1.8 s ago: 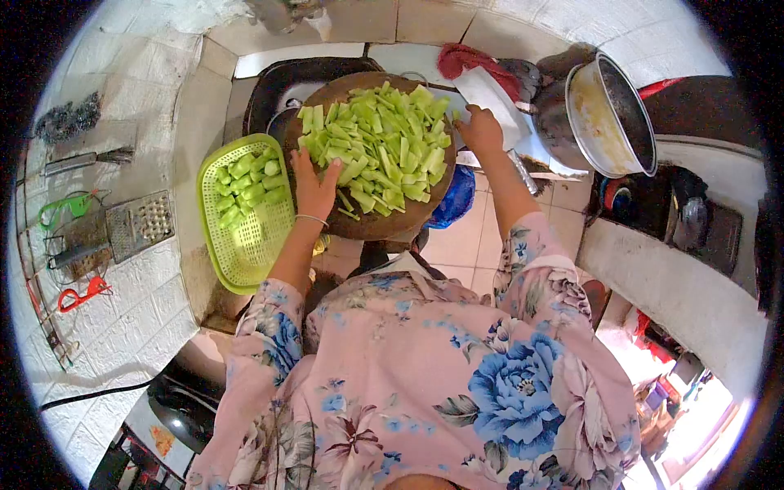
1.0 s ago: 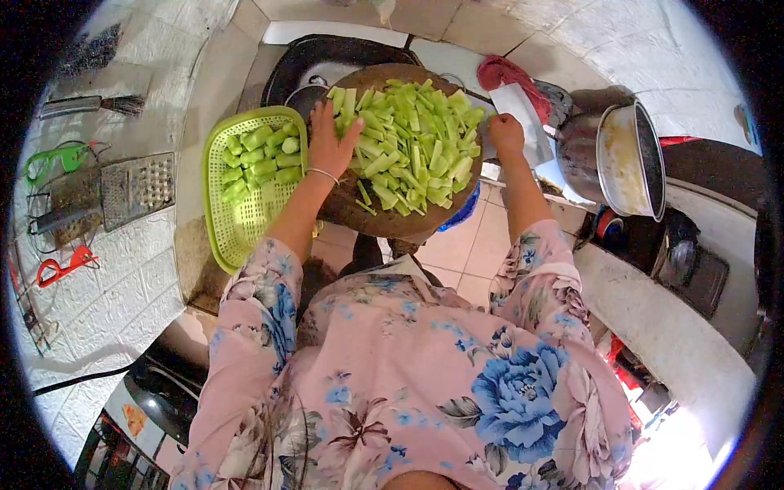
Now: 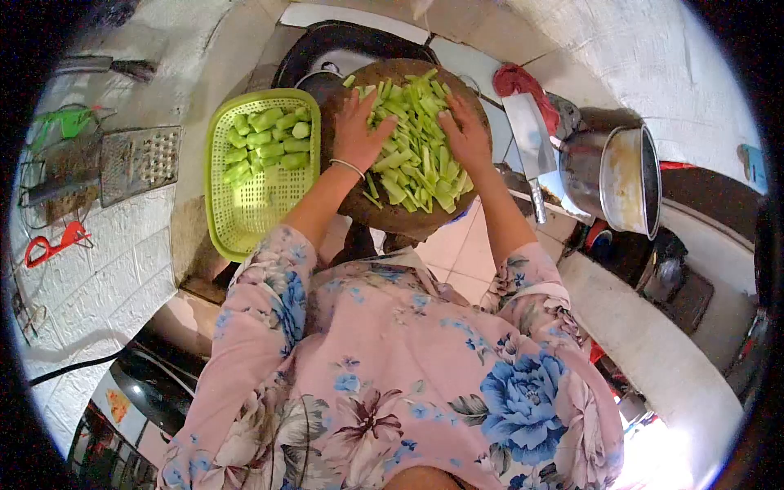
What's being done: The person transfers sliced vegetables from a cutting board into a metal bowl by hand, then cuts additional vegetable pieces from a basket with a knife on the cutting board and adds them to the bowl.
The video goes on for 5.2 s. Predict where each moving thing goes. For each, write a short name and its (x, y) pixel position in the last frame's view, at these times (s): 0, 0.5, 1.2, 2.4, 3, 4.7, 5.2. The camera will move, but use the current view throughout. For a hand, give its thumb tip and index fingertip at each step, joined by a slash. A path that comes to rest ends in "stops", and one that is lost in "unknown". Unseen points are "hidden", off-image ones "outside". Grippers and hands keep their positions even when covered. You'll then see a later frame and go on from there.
shallow round metal bowl: hidden hidden hidden (464, 463) (462, 455) outside (418, 417)
translucent plastic dish rack lid: hidden hidden outside outside outside (466, 487) outside
left hand: (392, 118)/(375, 95) (369, 134)/(364, 131) (363, 380)/(361, 378) (494, 479)/(492, 481) (481, 468)/(477, 465) (471, 466)/(466, 461) (461, 454)/(458, 449)
right hand: (443, 116)/(448, 98) (452, 92)/(451, 85) (294, 183)/(289, 158) (452, 467)/(449, 464) (444, 462)/(443, 460) outside/(424, 489) (461, 400)/(460, 397)

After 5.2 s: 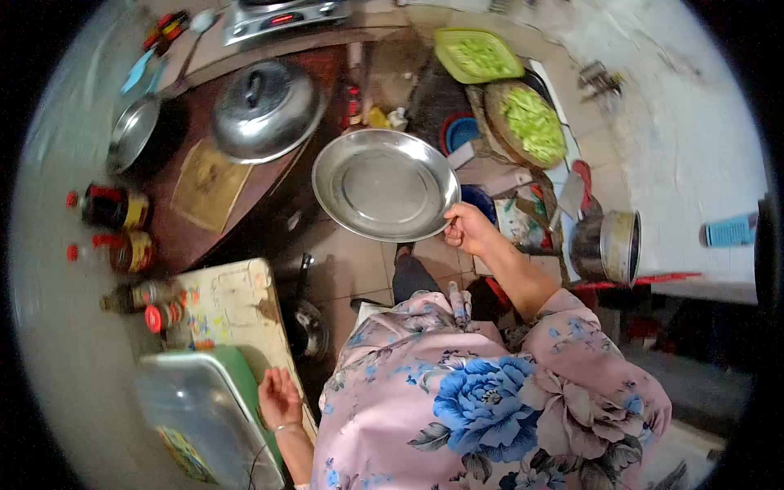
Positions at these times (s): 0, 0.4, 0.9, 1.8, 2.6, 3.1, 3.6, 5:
shallow round metal bowl: (386, 185) (466, 181) (483, 150) (482, 129) (499, 137) (496, 138) (500, 136) (489, 56)
pile of sliced green vegetables: (533, 124) (533, 124) (533, 124) (537, 115) (554, 105) (537, 113) (538, 112) (535, 119)
left hand: (265, 377)/(267, 368) (424, 195)/(425, 199) (453, 167)/(452, 163) (447, 123)/(447, 124) (469, 133)/(468, 134) (466, 136)/(464, 137) (471, 133)/(468, 132) (474, 62)/(472, 65)
right hand: (447, 212)/(447, 211) (514, 213)/(508, 205) (540, 141)/(565, 147) (531, 123)/(545, 118) (522, 124)/(527, 115) (540, 112)/(557, 121) (551, 122)/(559, 119) (536, 104)/(535, 105)

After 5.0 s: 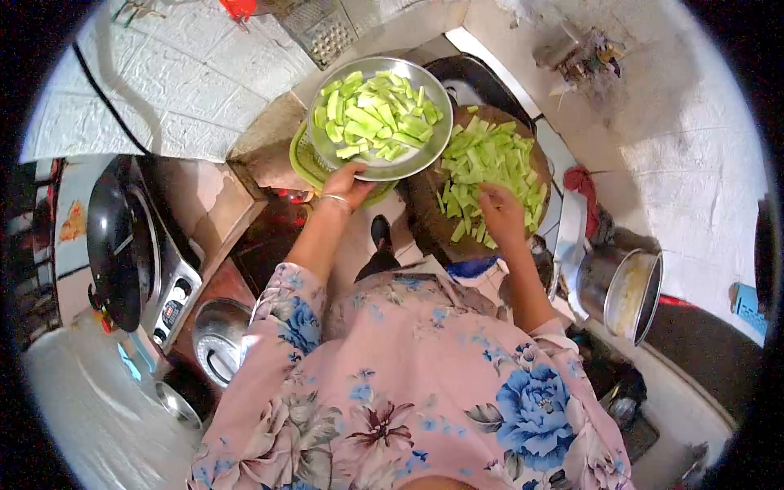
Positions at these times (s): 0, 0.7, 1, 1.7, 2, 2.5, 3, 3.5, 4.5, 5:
pile of sliced green vegetables: (490, 171) (490, 171) (496, 178) (499, 163) (498, 168) (503, 171) (450, 129) (386, 126) (494, 191) (495, 181)
left hand: (364, 166)/(367, 158) (377, 209)/(361, 193) (475, 228)/(457, 179) (496, 170)/(489, 157) (498, 174)/(499, 165) (504, 174)/(506, 163) (440, 125)/(442, 109) (368, 100)/(363, 97) (483, 140)/(463, 123) (504, 151)/(495, 140)
right hand: (480, 196)/(481, 188) (546, 231)/(554, 228) (528, 218)/(544, 217) (494, 182)/(521, 170) (503, 180)/(514, 174) (514, 177)/(518, 173) (465, 123)/(467, 115) (394, 111)/(394, 101) (491, 157)/(483, 143) (511, 156)/(513, 142)

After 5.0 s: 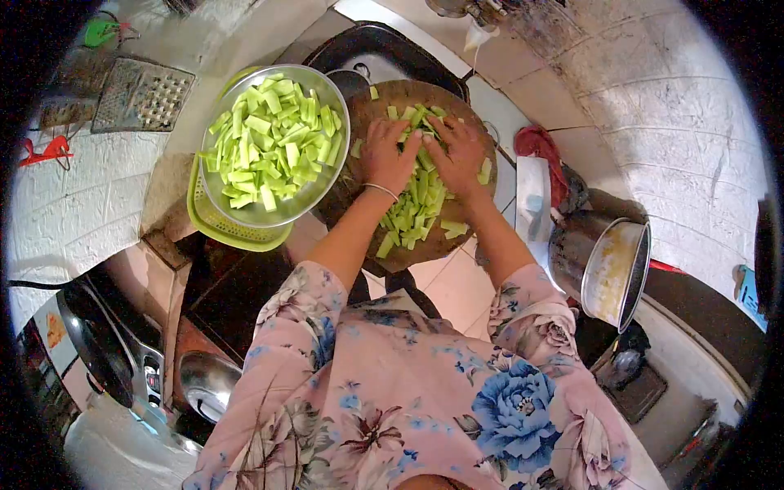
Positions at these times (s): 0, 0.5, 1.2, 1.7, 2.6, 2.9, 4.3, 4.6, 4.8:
pile of sliced green vegetables: (419, 171) (419, 164) (337, 134) (272, 147) (409, 195) (415, 185) (353, 170) (271, 142) (277, 143)
left hand: (417, 136)/(406, 123) (409, 128)/(414, 132) (290, 124)/(304, 125) (210, 141)/(216, 134) (406, 218)/(388, 171) (413, 239)/(392, 169) (347, 211)/(325, 159) (258, 169)/(235, 137) (247, 163)/(226, 137)
right hand: (429, 141)/(430, 120) (419, 133)/(425, 117) (310, 123)/(316, 98) (271, 116)/(271, 105) (418, 180)/(410, 156) (431, 193)/(443, 164) (344, 160)/(354, 132) (252, 124)/(250, 105) (259, 111)/(252, 101)

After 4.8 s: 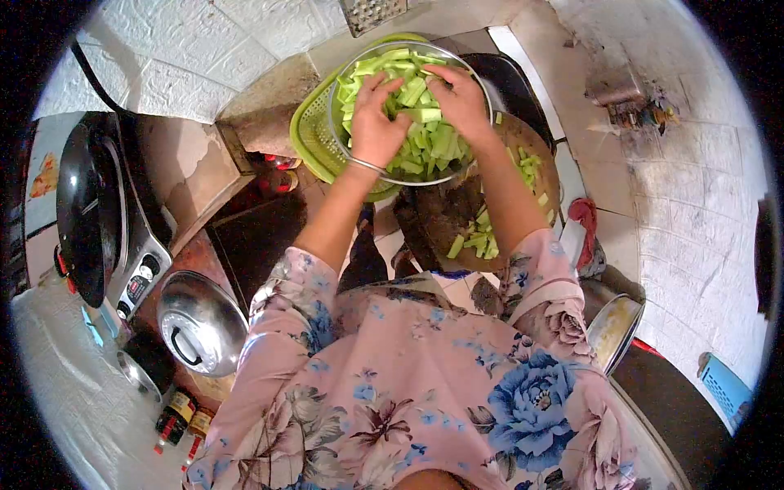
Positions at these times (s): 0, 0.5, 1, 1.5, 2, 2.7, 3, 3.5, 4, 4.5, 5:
left hand: (401, 114)/(401, 80) (380, 96)/(382, 73) (467, 233)/(482, 222) (496, 217)/(493, 171) (469, 262)/(474, 203) (498, 210)/(510, 186) (511, 213)/(525, 191) (469, 134)/(475, 104) (377, 92)/(379, 67) (511, 203)/(530, 193) (509, 204)/(520, 190)
right hand: (432, 79)/(428, 66) (509, 102)/(504, 93) (483, 192)/(476, 171) (513, 205)/(515, 185) (526, 213)/(543, 202) (507, 196)/(514, 186) (523, 195)/(528, 188) (477, 111)/(484, 99) (494, 94)/(495, 89) (504, 205)/(501, 190) (542, 223)/(547, 208)

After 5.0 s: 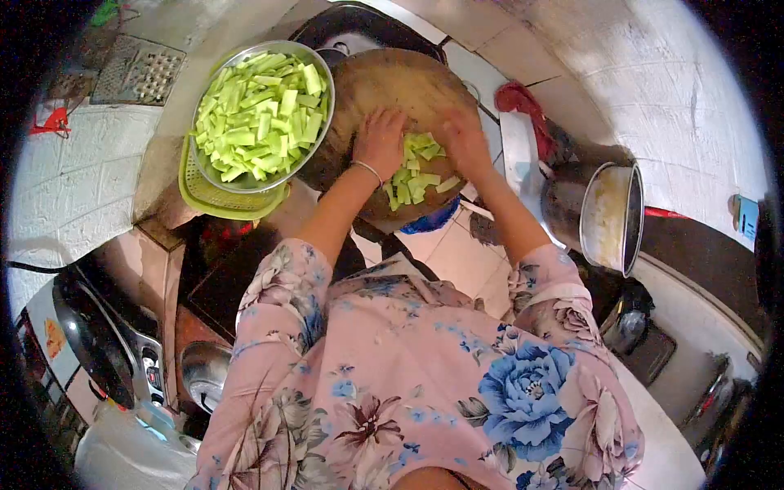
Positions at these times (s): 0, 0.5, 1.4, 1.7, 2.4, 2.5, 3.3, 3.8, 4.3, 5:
left hand: (397, 135)/(401, 113) (414, 166)/(408, 137) (392, 192)/(391, 131) (399, 183)/(403, 132) (364, 147)/(364, 108) (320, 134)/(314, 92) (403, 174)/(413, 146) (427, 196)/(431, 148) (418, 136)/(409, 130) (414, 132)/(410, 125)
right hand: (446, 132)/(443, 113) (456, 144)/(466, 135) (455, 177)/(464, 158) (414, 180)/(437, 137) (366, 144)/(369, 105) (325, 128)/(321, 88) (431, 163)/(413, 146) (464, 178)/(453, 155) (480, 189)/(484, 167) (465, 199)/(473, 164)

